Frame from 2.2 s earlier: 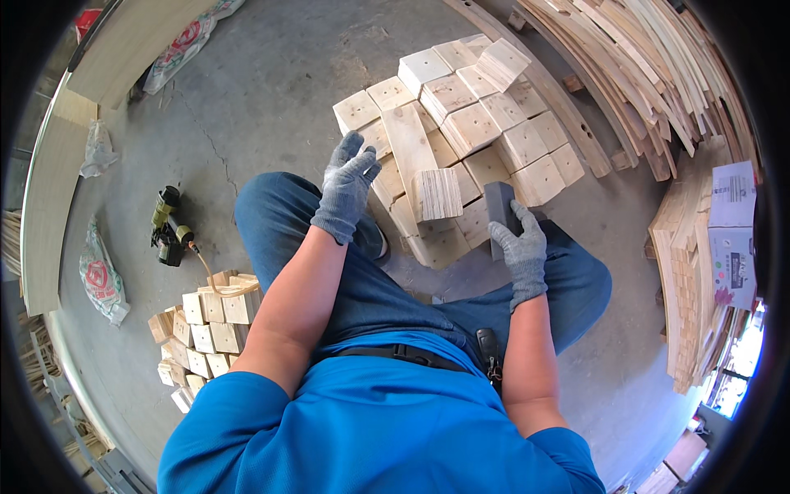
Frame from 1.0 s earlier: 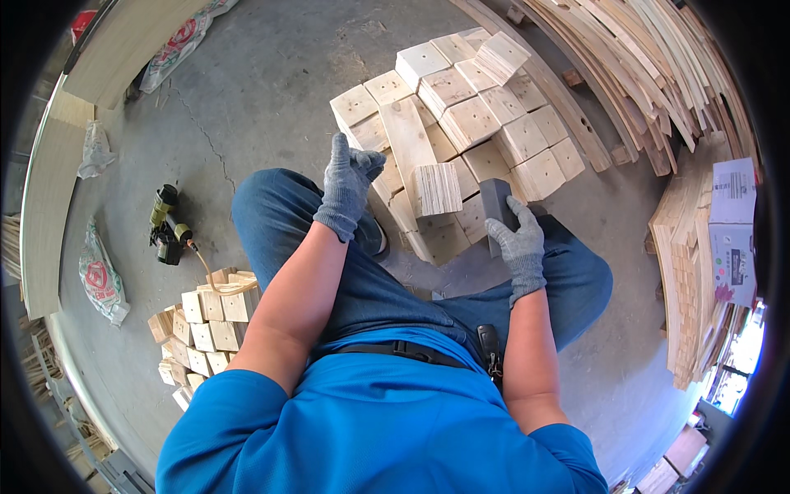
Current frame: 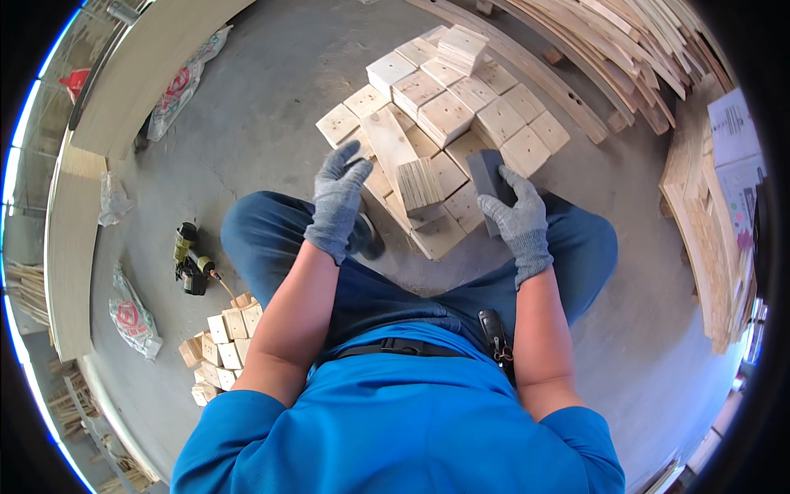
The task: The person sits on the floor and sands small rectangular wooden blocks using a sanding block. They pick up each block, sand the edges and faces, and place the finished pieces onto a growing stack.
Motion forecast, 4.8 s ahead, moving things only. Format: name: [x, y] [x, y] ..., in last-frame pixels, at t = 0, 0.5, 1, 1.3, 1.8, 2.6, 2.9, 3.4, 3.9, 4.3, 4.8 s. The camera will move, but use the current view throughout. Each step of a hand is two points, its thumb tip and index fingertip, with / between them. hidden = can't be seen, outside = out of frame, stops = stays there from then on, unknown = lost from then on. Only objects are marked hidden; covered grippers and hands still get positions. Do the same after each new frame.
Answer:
dark gray sanding block: [490, 184] [492, 186] [439, 191] [435, 201] [438, 183] [445, 218] [411, 147] [437, 191] [485, 181] [486, 194] [485, 193]
layered wooden block with brown knot: [420, 186] [420, 186] [415, 188] [417, 181] [416, 188] [422, 186] [416, 191] [415, 185] [424, 188] [421, 185] [407, 166]
left hand: [367, 165]/[358, 145] [400, 185]/[359, 139] [422, 233]/[389, 167] [433, 226]/[405, 171] [434, 222]/[409, 172] [433, 221]/[409, 173] [436, 217]/[408, 171] [436, 220]/[407, 173] [435, 223]/[405, 172] [425, 220]/[400, 167] [414, 213]/[401, 162]
right hand: [481, 201]/[503, 170] [483, 202]/[507, 174] [434, 219]/[442, 179] [433, 232]/[435, 190] [435, 207]/[438, 169] [442, 244]/[440, 204] [410, 172]/[410, 136] [436, 218]/[433, 178] [477, 194]/[493, 165] [478, 207]/[495, 184] [477, 205]/[494, 182]

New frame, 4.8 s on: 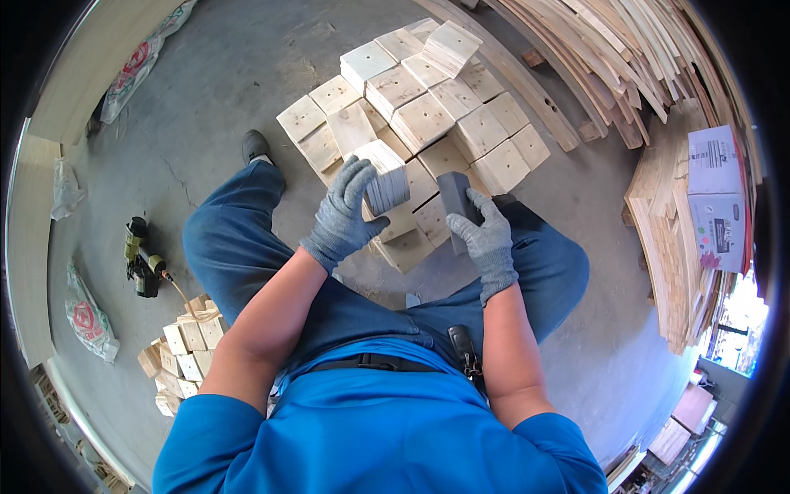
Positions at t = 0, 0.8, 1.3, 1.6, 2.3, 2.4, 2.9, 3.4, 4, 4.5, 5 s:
dark gray sanding block: [458, 205] [425, 218] [397, 153] [410, 232] [401, 233] [400, 227] [430, 155] [477, 188] [473, 193] [466, 194] [411, 218]
layered wooden block with brown knot: [381, 179] [381, 191] [386, 193] [391, 194] [390, 192] [390, 190] [389, 193] [381, 191] [376, 173] [385, 193] [383, 190]
left hand: [381, 223]/[372, 169] [387, 227]/[353, 166] [392, 225]/[364, 173] [393, 227]/[368, 174] [390, 223]/[367, 172] [393, 226]/[368, 173] [392, 227]/[362, 170] [381, 226]/[358, 165] [377, 212]/[361, 156] [381, 244]/[375, 188] [392, 227]/[361, 166]
right hand: [449, 219]/[468, 194] [420, 248]/[434, 206] [393, 179]/[402, 138] [411, 256]/[410, 215] [406, 264]/[402, 222] [406, 263]/[402, 220] [431, 175]/[441, 136] [467, 206]/[488, 177] [464, 213]/[483, 184] [459, 212]/[478, 181] [409, 250]/[414, 207]

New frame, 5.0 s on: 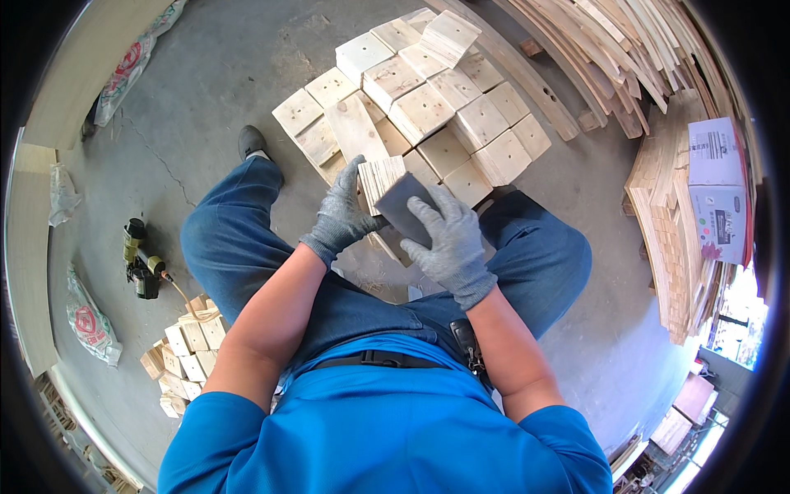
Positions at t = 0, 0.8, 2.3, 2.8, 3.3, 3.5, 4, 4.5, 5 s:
dark gray sanding block: [412, 211] [386, 187] [392, 215] stops
layered wooden block with brown knot: [383, 183] [295, 163] [394, 191] [386, 165] [397, 153] [399, 154] [426, 170] [442, 160] [457, 168]
left hand: [393, 220]/[359, 159] [298, 169]/[279, 152] [388, 177]/[388, 175] [366, 156]/[378, 149] [379, 166]/[388, 145] [383, 167]/[391, 147] [408, 201]/[408, 150] [382, 173]/[381, 143] [366, 163]/[369, 148]
right hand: [411, 244]/[414, 200] [377, 216]/[389, 173] [433, 189]/[432, 177] [439, 185]/[428, 181] [445, 182]/[428, 185] [447, 182]/[430, 183] [459, 182]/[427, 169] [459, 173]/[447, 165] [458, 173]/[460, 176]

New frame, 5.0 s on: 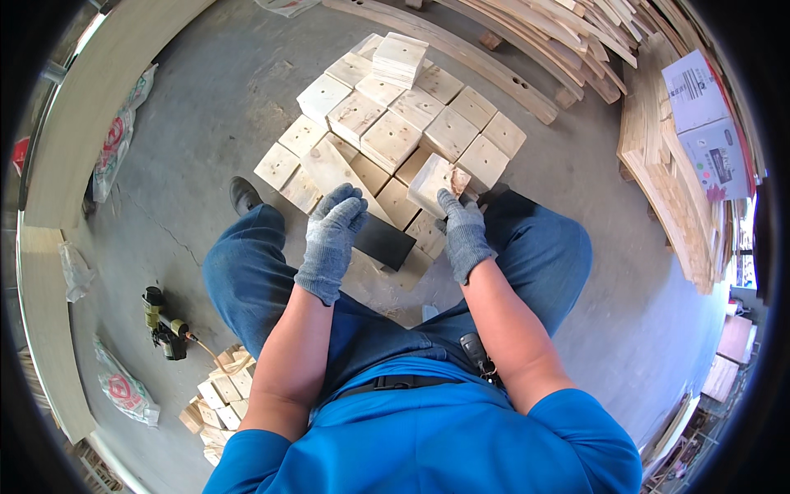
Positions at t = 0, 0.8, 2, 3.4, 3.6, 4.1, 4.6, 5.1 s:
dark gray sanding block: [379, 241] [379, 241] [379, 241] [371, 234] [366, 233] [361, 228] [450, 207] [478, 220]
layered wooden block with brown knot: [439, 185] [433, 174] [429, 167] stops
left hand: [348, 202]/[349, 187] [347, 206]/[348, 192] [350, 206]/[351, 193] [308, 222]/[302, 213] [312, 227]/[308, 218] [324, 227]/[319, 218] [317, 225]/[311, 216] [351, 134]/[299, 109]
right hand: [441, 190]/[445, 191] [440, 183]/[442, 190] [431, 177]/[435, 181] [368, 256]/[377, 201] [359, 263]/[359, 206] [365, 256]/[361, 208] [439, 222]/[459, 181] [482, 226]/[482, 194]

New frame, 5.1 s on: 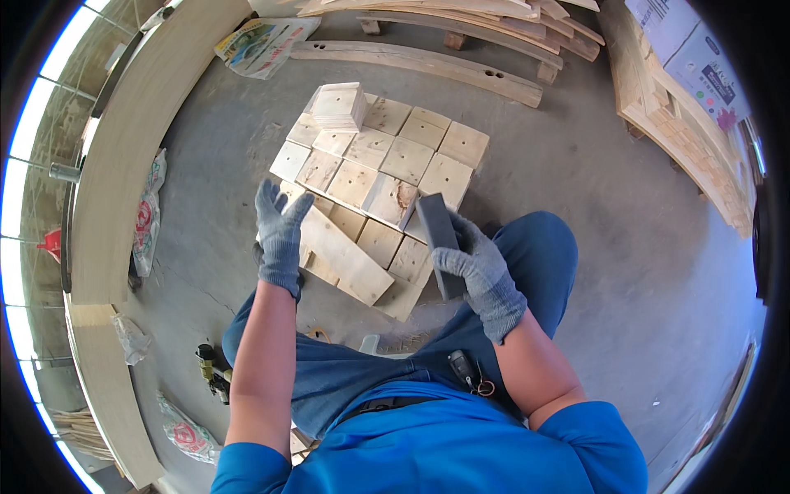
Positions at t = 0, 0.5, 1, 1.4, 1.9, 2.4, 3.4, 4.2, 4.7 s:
dark gray sanding block: [441, 245] [446, 259] [445, 258] [436, 258] [428, 264] [423, 262] [416, 264] [329, 232] [357, 276]
layered wooden block: [338, 106] [344, 103] [318, 121] [317, 232] [351, 257] [346, 264] [359, 258] [361, 262] [357, 254]
left hand: [310, 195]/[269, 183] [359, 111]/[316, 83] [320, 119]/[284, 111] [304, 230]/[306, 223] [341, 262]/[328, 257] [336, 270]/[335, 258] [369, 289]/[321, 250] [377, 282]/[338, 245] [376, 286]/[338, 249]
right hand: [434, 254]/[442, 216] [439, 270]/[448, 229] [437, 270]/[451, 225] [423, 274]/[439, 227] [415, 279]/[430, 234] [410, 278]/[425, 233] [405, 286]/[413, 236] [330, 251]/[317, 219] [363, 298]/[338, 269]

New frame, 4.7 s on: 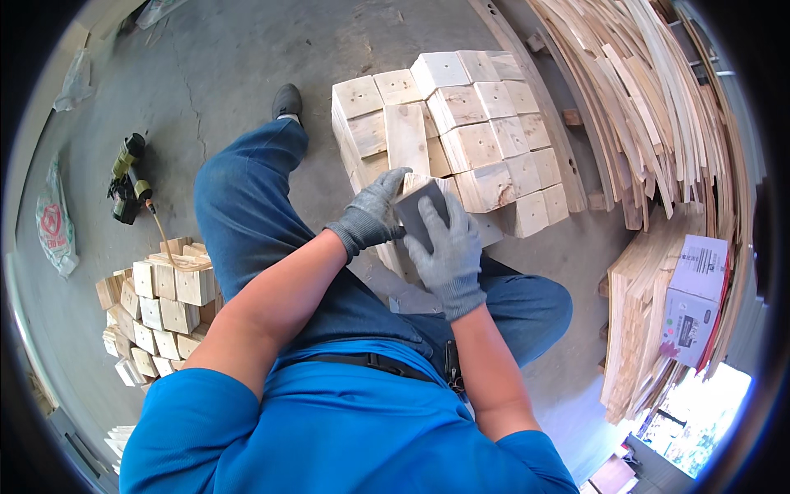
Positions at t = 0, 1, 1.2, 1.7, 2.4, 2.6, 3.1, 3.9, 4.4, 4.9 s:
dark gray sanding block: [425, 217] [442, 173] [447, 175] [447, 203] [453, 250] [468, 248] [476, 248] [476, 253] [472, 251] [468, 250]
left hand: [410, 232]/[406, 173] [413, 229]/[408, 171] [416, 229]/[409, 170] [412, 232]/[408, 171] [414, 231]/[407, 170] [412, 231]/[403, 163] [394, 232]/[380, 220] [404, 226]/[386, 232] [402, 234]/[400, 239] [404, 226]/[409, 225]
right hand: [412, 239]/[423, 199] [429, 190]/[448, 154] [432, 190]/[453, 154] [432, 219]/[450, 182] [435, 270]/[462, 234] [449, 258]/[481, 230] [460, 255]/[494, 230] [462, 259]/[494, 236] [459, 258]/[492, 234] [455, 258]/[485, 234]

